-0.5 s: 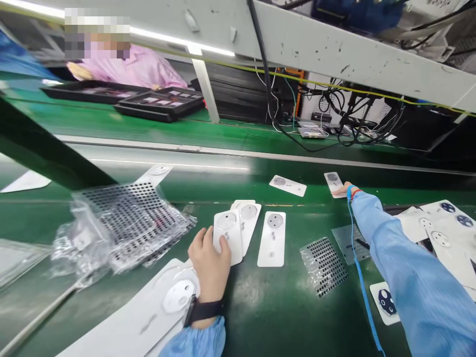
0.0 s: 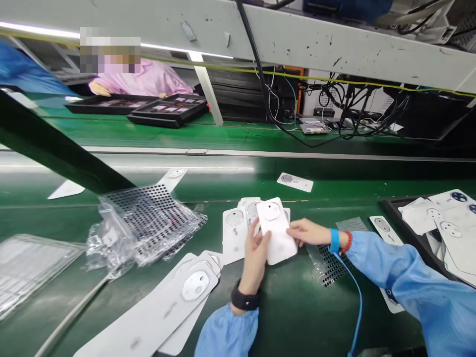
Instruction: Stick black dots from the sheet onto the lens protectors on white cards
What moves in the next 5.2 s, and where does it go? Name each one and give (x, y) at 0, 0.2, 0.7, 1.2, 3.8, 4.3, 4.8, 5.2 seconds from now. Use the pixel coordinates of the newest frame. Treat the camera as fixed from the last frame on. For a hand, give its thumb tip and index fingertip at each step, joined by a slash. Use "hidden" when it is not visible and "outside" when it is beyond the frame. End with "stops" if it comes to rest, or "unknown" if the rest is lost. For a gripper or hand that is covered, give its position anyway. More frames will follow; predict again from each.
white card with lens protector: (276, 230) (240, 233) (240, 246) stops
white card with lens protector: (295, 182) (294, 182) (300, 179) (235, 227) stops
white card with lens protector: (278, 233) (278, 233) (279, 227) (282, 224) (341, 347) (337, 326) (345, 326) (346, 321)
left hand: (273, 229)/(259, 216) (235, 234)/(224, 220) (285, 235)/(276, 221) (284, 241)/(279, 232) unknown
right hand: (285, 226)/(288, 224) (297, 186)/(297, 181) (304, 178)/(304, 175) (245, 217)/(247, 212) (345, 336)/(344, 336) (343, 309)/(346, 312) (350, 301)/(350, 303) (350, 297)/(349, 302)

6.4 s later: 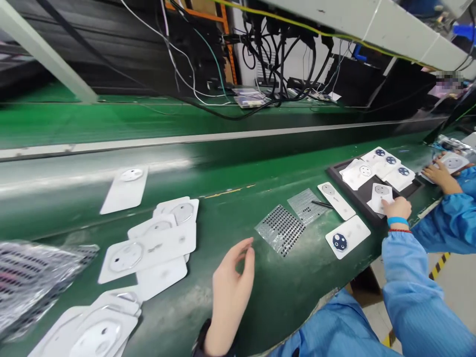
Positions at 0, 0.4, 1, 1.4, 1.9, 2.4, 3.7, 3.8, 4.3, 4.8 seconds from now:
white card with lens protector: (149, 252) (149, 252) (149, 252) (149, 252) (132, 259) (121, 253) (255, 254) (256, 254) (257, 253) (262, 254)
white card with lens protector: (382, 198) (368, 200) stops
clear sheet of black dots: (280, 229) (274, 224) (251, 243) (251, 247) (253, 253) (248, 232) stops
left hand: (250, 249)/(251, 244) (261, 243)/(260, 243) (256, 246)/(263, 246) (257, 247)/(266, 250) (163, 253)/(122, 253) (96, 256)/(91, 257) (255, 258)/(250, 247) (256, 259)/(251, 249) (256, 267)/(251, 258) (257, 266)/(255, 256)
right hand: (388, 187)/(388, 185) (272, 247)/(265, 238) (262, 246)/(257, 249) (267, 251)/(262, 254) (268, 248)/(265, 251) (269, 241)/(266, 247) (259, 246)/(273, 232) (259, 246)/(274, 232) (263, 252)/(281, 242) (267, 251)/(284, 248)

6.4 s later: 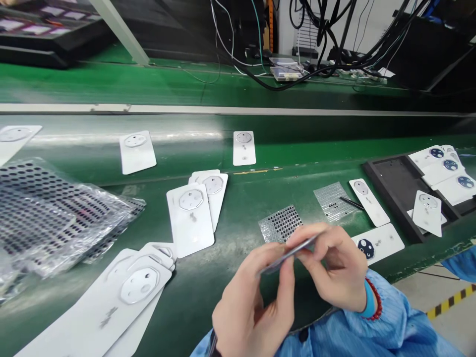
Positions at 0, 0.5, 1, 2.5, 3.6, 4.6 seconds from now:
white card with lens protector: (290, 254) (203, 254) (286, 257) (245, 243) (289, 251) (300, 256)
clear sheet of black dots: (281, 225) (282, 234) (291, 233) stops
right hand: (301, 255)/(313, 268) (291, 250)/(285, 238) (302, 249)/(294, 241) (301, 227)/(299, 234) (283, 250)/(298, 251) (291, 260)/(318, 265)

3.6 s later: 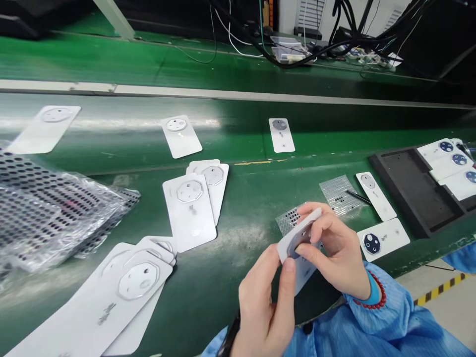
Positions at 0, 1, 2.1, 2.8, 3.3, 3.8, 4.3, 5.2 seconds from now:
white card with lens protector: (300, 248) (312, 253) (306, 254) (301, 263) (310, 230) (424, 200) stops
white card with lens protector: (281, 135) (281, 135) (281, 135) (281, 135) (281, 135) (281, 135) (328, 124) (284, 252)
clear sheet of black dots: (291, 221) (291, 221) (291, 221) (291, 221) (291, 221) (291, 221) (291, 221) (305, 226)
left hand: (291, 263)/(303, 246) (300, 278)/(322, 251) (298, 267)/(315, 272) (303, 261)/(309, 262) (308, 219)/(293, 205) unknown
right hand: (295, 247)/(312, 249) (306, 259)/(336, 265) (307, 259)/(328, 270) (311, 256)/(319, 259) (338, 234)/(336, 222) (382, 166)/(385, 161) (317, 129)/(322, 128) (309, 249)/(300, 243)

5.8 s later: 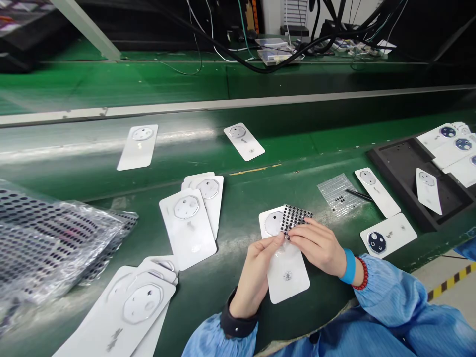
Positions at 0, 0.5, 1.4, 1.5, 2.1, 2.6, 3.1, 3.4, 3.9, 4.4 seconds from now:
white card with lens protector: (285, 258) (285, 258) (282, 262) (279, 262) (259, 277) (275, 289) (279, 282) (280, 287) (277, 283) (226, 264)
clear sheet of black dots: (295, 224) (290, 228) (280, 198) (280, 198) (280, 198) (280, 198) (280, 198) (280, 198) (280, 198) (284, 200)
left hand: (289, 236)/(291, 242) (262, 228)/(262, 227) (279, 253)/(282, 239) (278, 253)/(281, 240) (264, 258)/(256, 251) (279, 275)/(274, 271) (281, 282)/(283, 284) (279, 289)/(278, 287) (276, 286)/(274, 291) (221, 247)/(214, 245)
right hand: (298, 241)/(288, 243) (302, 236)/(297, 238) (297, 255)/(280, 250) (299, 258)/(280, 248) (309, 226)/(293, 216) (301, 263)/(283, 251) (286, 282)/(285, 257) (286, 288)/(287, 273) (284, 285)/(284, 271) (294, 213)/(288, 205)

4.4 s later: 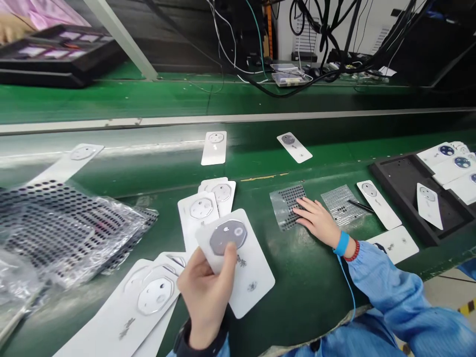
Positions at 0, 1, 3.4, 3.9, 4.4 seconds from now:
white card with lens protector: (237, 261) (291, 259) hidden (291, 283) (287, 286)
clear sheet of black dots: (290, 206) (286, 241) (291, 234) stops
left hand: (234, 244)/(227, 243) (285, 238)/(288, 245) unknown
right hand: (298, 219)/(294, 212) (293, 246)/(287, 248) (326, 237)/(322, 238) (315, 276)/(313, 279) (313, 277)/(309, 281)

